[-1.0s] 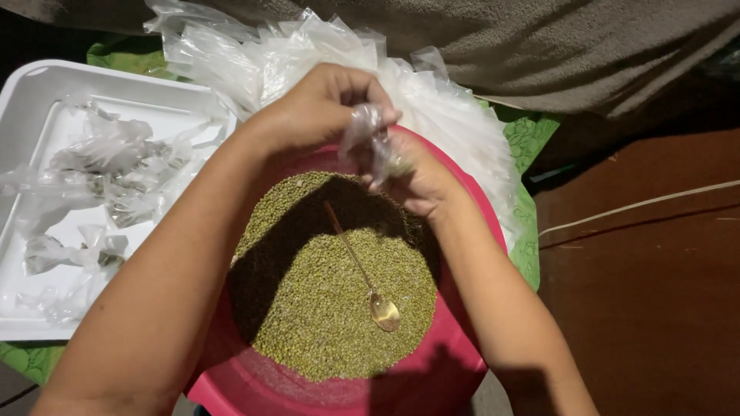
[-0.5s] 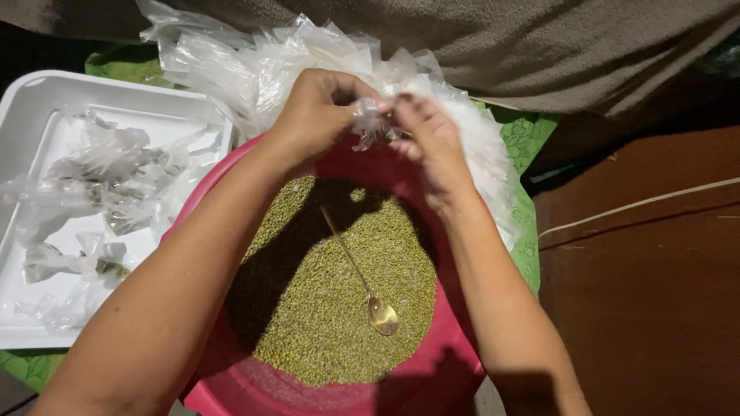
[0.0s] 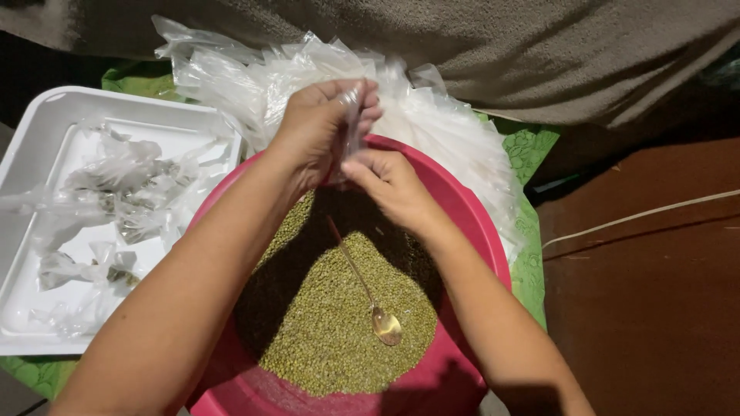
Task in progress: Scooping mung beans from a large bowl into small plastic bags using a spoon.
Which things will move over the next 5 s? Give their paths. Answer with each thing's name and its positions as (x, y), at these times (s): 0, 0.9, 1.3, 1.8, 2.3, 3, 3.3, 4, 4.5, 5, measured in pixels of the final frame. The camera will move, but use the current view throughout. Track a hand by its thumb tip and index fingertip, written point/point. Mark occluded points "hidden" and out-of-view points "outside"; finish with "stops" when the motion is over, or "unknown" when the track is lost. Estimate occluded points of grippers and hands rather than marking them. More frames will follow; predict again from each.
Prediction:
small clear plastic bag with mung beans: (350, 136) (370, 124) (387, 127) (396, 149) (388, 178) hidden hidden hidden hidden hidden
small clear plastic bag: hidden hidden hidden hidden hidden hidden hidden hidden (365, 118) (394, 146)
left hand: (370, 92)/(374, 92) (379, 118)/(382, 115) (393, 118)/(391, 119) (400, 120)/(406, 133) (401, 156)/(397, 130) (253, 83)/(247, 67) (270, 107)/(263, 108) (313, 84)/(310, 79) (361, 71)/(344, 58) (337, 100)/outside
right hand: (344, 167)/(341, 183) (408, 123)/(427, 95) (395, 139)/(395, 132) (399, 131)/(395, 121) (413, 126)/(414, 128) (415, 125)/(415, 115) (404, 134)/(404, 125) (377, 150)/(384, 122) (370, 155)/(370, 141) (427, 129)/(449, 85)

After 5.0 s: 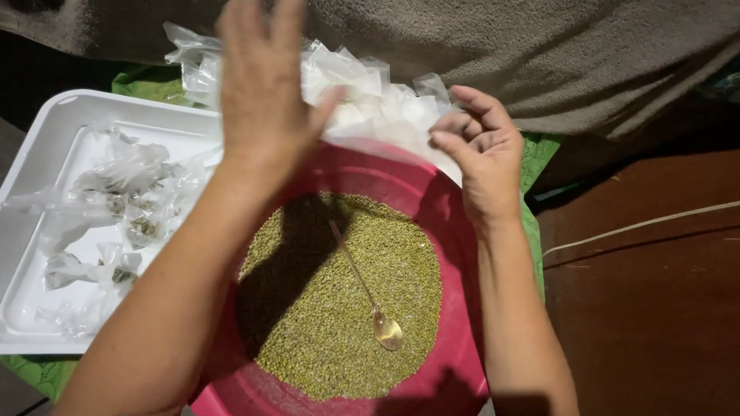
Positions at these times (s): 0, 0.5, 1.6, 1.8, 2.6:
small clear plastic bag: (399, 150) (403, 153) (345, 146) (348, 152) (360, 158)
long gold spoon: (368, 292) (368, 292) (359, 204) (371, 216) (470, 123)
left hand: (345, 104)/(309, 3) (434, 185)/(424, 147) (347, 151)/(365, 125) (346, 155)/(366, 130) (359, 167)/(384, 150)
right hand: (432, 135)/(453, 92) (412, 134)/(434, 100) (393, 145)/(386, 154) (402, 142)/(394, 150) (578, 93)/(566, 99)

